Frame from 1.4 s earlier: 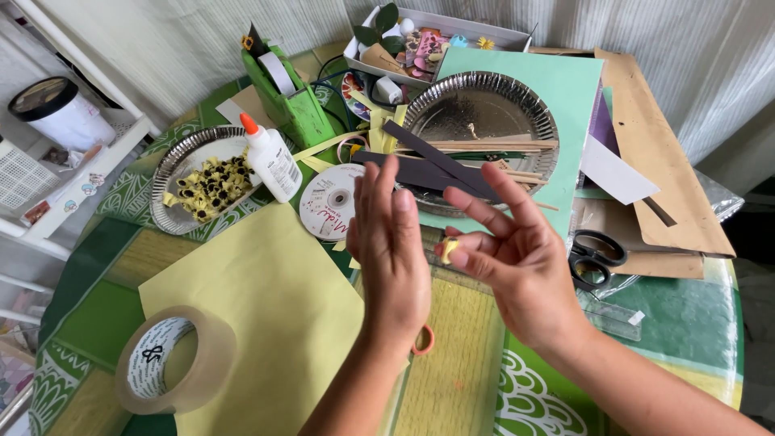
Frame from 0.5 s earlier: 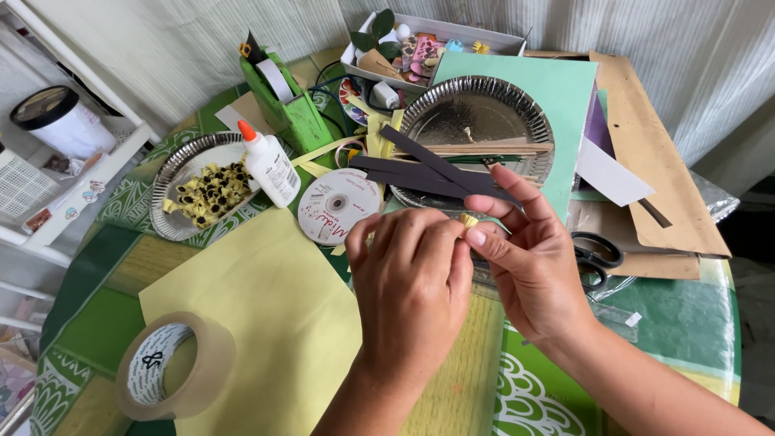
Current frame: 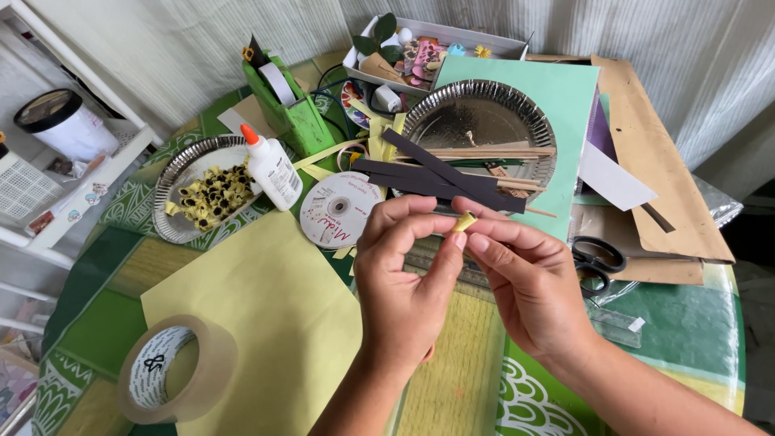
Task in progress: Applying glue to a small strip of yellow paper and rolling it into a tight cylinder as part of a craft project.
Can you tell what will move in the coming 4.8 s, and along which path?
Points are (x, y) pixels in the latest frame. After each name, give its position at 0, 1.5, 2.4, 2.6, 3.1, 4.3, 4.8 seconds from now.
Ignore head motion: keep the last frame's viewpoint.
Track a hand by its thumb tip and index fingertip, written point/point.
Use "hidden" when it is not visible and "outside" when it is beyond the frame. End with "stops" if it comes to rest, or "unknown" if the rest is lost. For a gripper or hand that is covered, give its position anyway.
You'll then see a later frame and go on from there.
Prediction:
small yellow paper roll with black center: (465, 222) (457, 228) (463, 229) (463, 231) (446, 236) (442, 241) (446, 244)
white glue bottle with orange tip: (274, 171) (274, 171) (274, 171) (274, 171) (274, 171) (306, 198) (315, 189)
left hand: (455, 231)/(455, 220) (445, 236)/(441, 236) (454, 242)/(445, 240) (451, 239)/(447, 241) (431, 230)/(439, 228) (283, 185)/(282, 187) (353, 208)/(345, 190)
right hand: (475, 247)/(470, 226) (468, 241)/(461, 232) (472, 239)/(464, 228) (469, 239)/(460, 233) (454, 239)/(447, 240) (456, 246)/(451, 247) (463, 254)/(455, 252)

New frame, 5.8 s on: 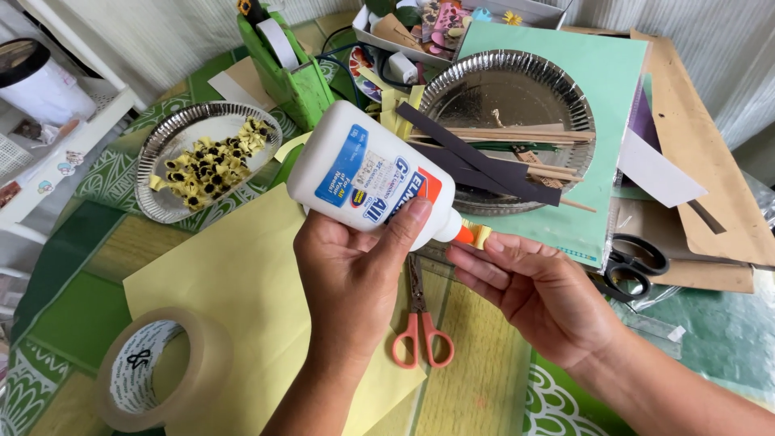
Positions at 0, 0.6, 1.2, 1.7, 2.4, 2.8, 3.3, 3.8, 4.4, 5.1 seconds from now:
small yellow paper roll with black center: (480, 236) (477, 236) (476, 235) (474, 233) (477, 220) (474, 223) (465, 232) (458, 250) (462, 256) (460, 261)
white glue bottle with orange tip: (375, 178) (372, 181) (368, 177) (288, 165) (272, 121) (268, 129) (273, 143) stops
left hand: (419, 205)/(400, 175) (420, 206)/(400, 177) (416, 205)/(395, 179) (308, 167)/(254, 143) (255, 109)/(280, 112) (251, 122)/(280, 125) (217, 149)/(228, 160) (456, 274)/(460, 224) (443, 253)/(444, 254) (459, 266)/(462, 251)
right hand: (493, 248)/(480, 243) (493, 249)/(482, 247) (499, 251)/(487, 246) (496, 247)/(485, 243) (499, 231)/(486, 229) (493, 234)/(482, 231) (485, 240)/(474, 241) (471, 251)/(459, 255) (468, 255)/(455, 261) (477, 261)/(453, 258)

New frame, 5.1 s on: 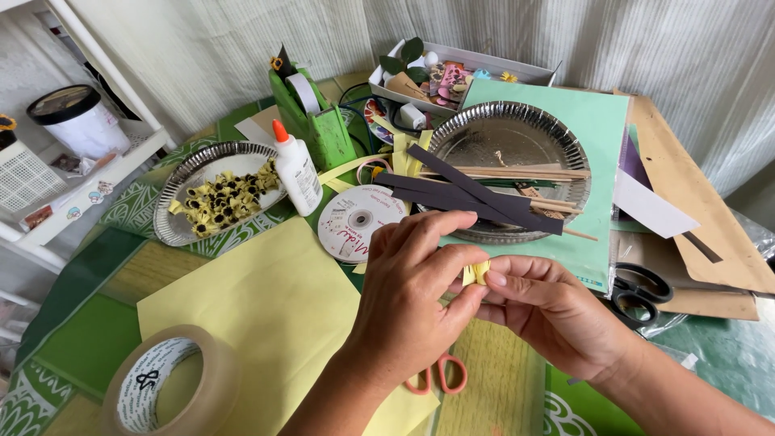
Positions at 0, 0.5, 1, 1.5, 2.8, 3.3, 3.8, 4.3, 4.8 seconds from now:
small yellow paper roll with black center: (476, 274) (480, 271) (481, 267) (486, 268) (486, 270) (487, 265) (490, 262) (490, 261) (482, 268)
left hand: (476, 275)/(480, 259) (476, 272)/(480, 259) (480, 274)/(479, 256) (482, 276)/(481, 257) (478, 278)/(484, 257) (483, 291)/(485, 235) (476, 288)/(478, 236) (469, 281)/(479, 242) (488, 280)/(477, 266)
right hand: (492, 277)/(468, 274) (489, 273)/(472, 280) (488, 271)/(471, 279) (487, 274)/(458, 282) (494, 277)/(472, 278) (494, 272)/(476, 273) (492, 268)/(458, 273) (489, 271)/(465, 271) (493, 281)/(496, 273)

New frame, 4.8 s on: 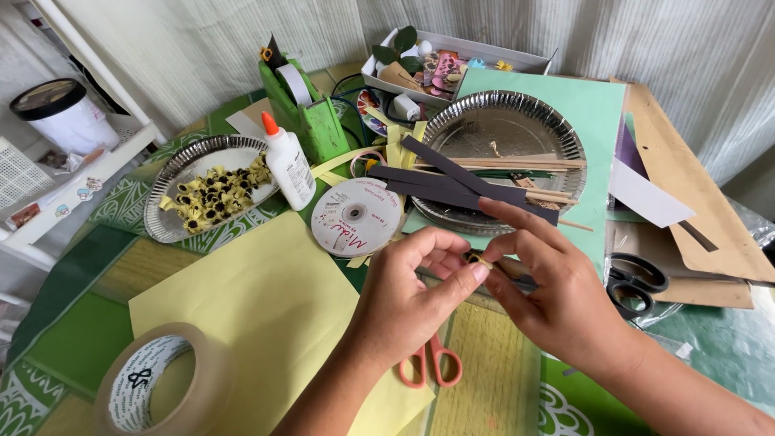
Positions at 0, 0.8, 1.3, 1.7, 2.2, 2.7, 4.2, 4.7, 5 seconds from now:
small yellow paper roll with black center: (476, 258) (475, 261) (476, 255) (476, 267) (481, 289) (478, 278) (493, 281) (499, 293) (488, 308)
left hand: (482, 270)/(470, 256) (470, 269)/(474, 257) (463, 252)/(473, 246) (462, 266)/(462, 252) (477, 282)/(472, 245) (469, 280)/(468, 243) (490, 295)/(481, 250) stops
right hand: (487, 270)/(490, 262) (485, 273)/(478, 258) (487, 264)/(484, 253) (488, 275)/(480, 266) (491, 289)/(484, 282) (491, 286)/(484, 276) (502, 284)/(500, 282) (507, 296)/(500, 286) (498, 308)/(491, 302)

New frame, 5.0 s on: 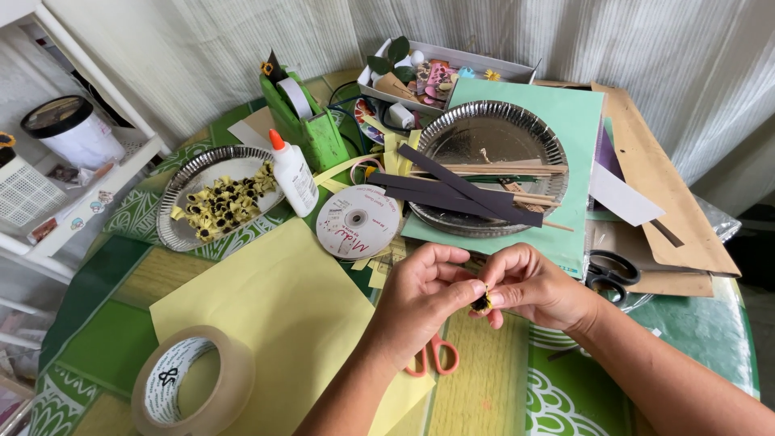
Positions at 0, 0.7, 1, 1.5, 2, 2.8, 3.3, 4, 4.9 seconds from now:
small yellow paper roll with black center: (481, 302) (488, 287) (488, 290) (466, 279) (468, 262) (476, 268) (476, 273) (464, 267) (461, 266)
left hand: (480, 287)/(472, 262) (477, 284)/(469, 254) (476, 282)/(471, 257) (488, 292)/(461, 244) (443, 256)/(441, 241) (466, 265)/(459, 245) (474, 272)/(469, 257) (455, 261)/(455, 263) (452, 270)/(452, 264)
right hand: (490, 302)/(483, 296) (498, 287)/(491, 280) (495, 290)/(489, 282) (480, 289)/(475, 277) (478, 270)/(476, 256) (483, 266)/(478, 258) (479, 273)/(472, 265) (471, 272)/(465, 260) (462, 278)/(456, 259)

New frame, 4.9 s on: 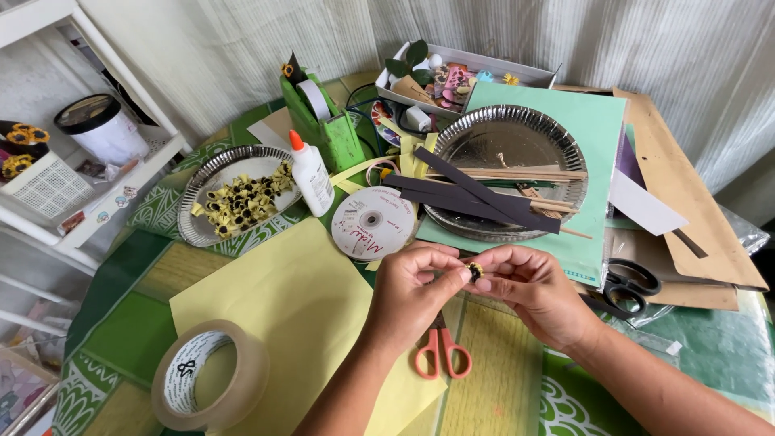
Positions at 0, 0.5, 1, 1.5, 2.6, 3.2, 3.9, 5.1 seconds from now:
small yellow paper roll with black center: (475, 271) (442, 254) (199, 190) (191, 229) (199, 234) stops
orange-handled scissors: (440, 332) (440, 332) (440, 332) (440, 332) (440, 332) (428, 330) (434, 329) (421, 286)
left hand: (466, 275)/(466, 269) (432, 255)/(431, 253) (196, 189)/(196, 191) (186, 228)/(187, 232) (406, 244)/(414, 246) (403, 261)/(408, 254) (433, 275)/(439, 263) (410, 290)/(412, 292)
right hand: (475, 283)/(471, 264) (484, 280)/(472, 261) (463, 310)/(465, 306) (467, 324)/(456, 317) (506, 233)/(532, 267) (425, 360)/(448, 360) (541, 251)/(543, 262) (497, 271)/(503, 263)

